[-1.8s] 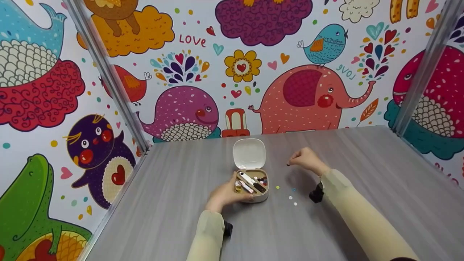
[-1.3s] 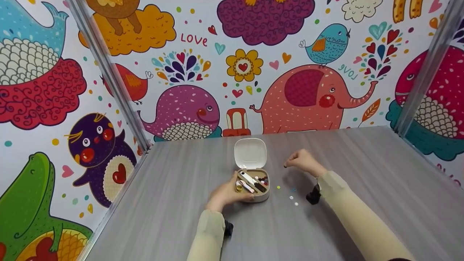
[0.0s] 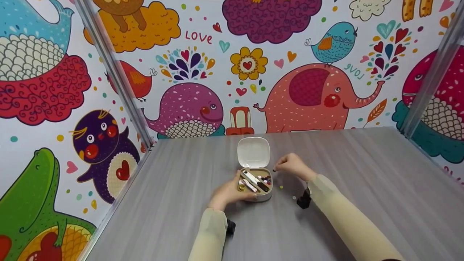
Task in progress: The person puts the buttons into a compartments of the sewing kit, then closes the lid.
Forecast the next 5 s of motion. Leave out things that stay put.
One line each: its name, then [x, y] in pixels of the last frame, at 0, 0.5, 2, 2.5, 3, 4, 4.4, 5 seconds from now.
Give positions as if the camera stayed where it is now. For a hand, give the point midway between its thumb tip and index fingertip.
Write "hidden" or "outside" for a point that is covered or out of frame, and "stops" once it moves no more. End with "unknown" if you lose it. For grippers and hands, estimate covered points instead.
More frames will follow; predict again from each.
dark brown button: [274, 171] [270, 171] [263, 174] stops
right hand: [275, 172] [272, 174] [264, 178] [264, 178] [263, 177] [283, 180] [293, 187] [296, 192]

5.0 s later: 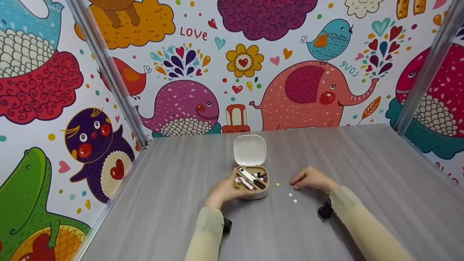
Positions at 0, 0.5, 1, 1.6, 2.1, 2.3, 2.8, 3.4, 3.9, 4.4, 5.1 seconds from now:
teal button: [292, 188] [292, 188] [293, 187] [294, 188] [294, 187] [295, 187] [295, 182] [294, 180] [294, 172] [291, 166] [279, 168]
right hand: [292, 189] [293, 189] [294, 190] [296, 192] [296, 190] [297, 189] [295, 184] [294, 183] [293, 174] [291, 167] [278, 170]

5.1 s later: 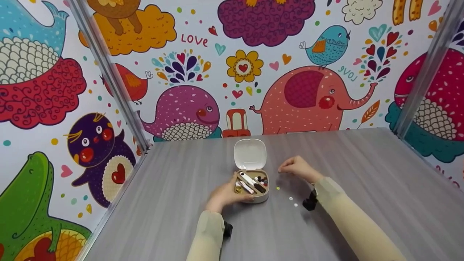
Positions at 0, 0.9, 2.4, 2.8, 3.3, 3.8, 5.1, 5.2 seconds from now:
teal button: [279, 172] [264, 174] [260, 176] stops
right hand: [279, 174] [264, 176] [261, 177] [270, 175] [285, 185] [278, 188] [280, 192] [280, 192]

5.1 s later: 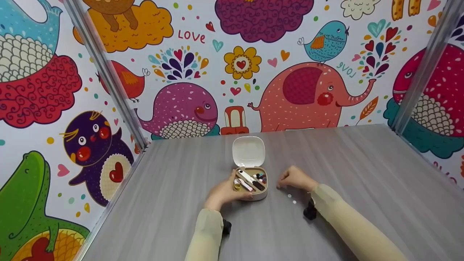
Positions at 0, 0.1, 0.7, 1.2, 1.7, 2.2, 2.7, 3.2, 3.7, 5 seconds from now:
yellow button: [278, 186] [277, 186] [279, 178] [281, 173] [280, 172] [276, 172] [267, 169] [261, 170] [258, 171] [258, 173]
right hand: [278, 189] [278, 189] [279, 179] [280, 175] [280, 174] [276, 174] [267, 171] [261, 172] [258, 173] [271, 172]

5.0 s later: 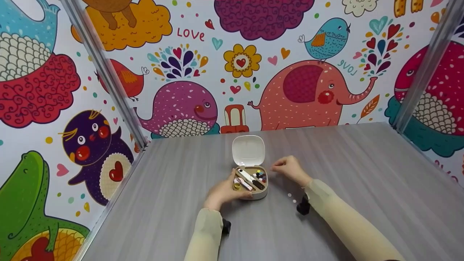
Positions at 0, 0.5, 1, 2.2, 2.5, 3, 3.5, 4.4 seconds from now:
white button: [290, 195] [290, 195] [290, 195] [290, 195] [291, 194] [290, 188] [289, 174] [282, 168]
right hand: [271, 171] [284, 183] [288, 196] [290, 198] [290, 196] [289, 190] [289, 176] [281, 171]

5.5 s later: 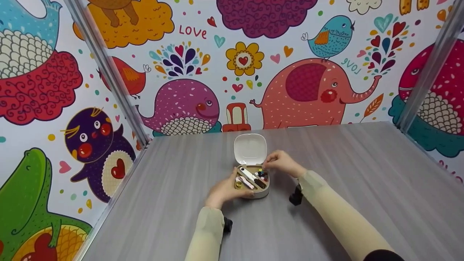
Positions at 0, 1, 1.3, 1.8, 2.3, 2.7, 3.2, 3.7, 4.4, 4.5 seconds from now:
white button: [264, 167] [254, 170] stops
right hand: [263, 170] [254, 172] [253, 173] [253, 173] [257, 170] [271, 170] [287, 183] [294, 200] stops

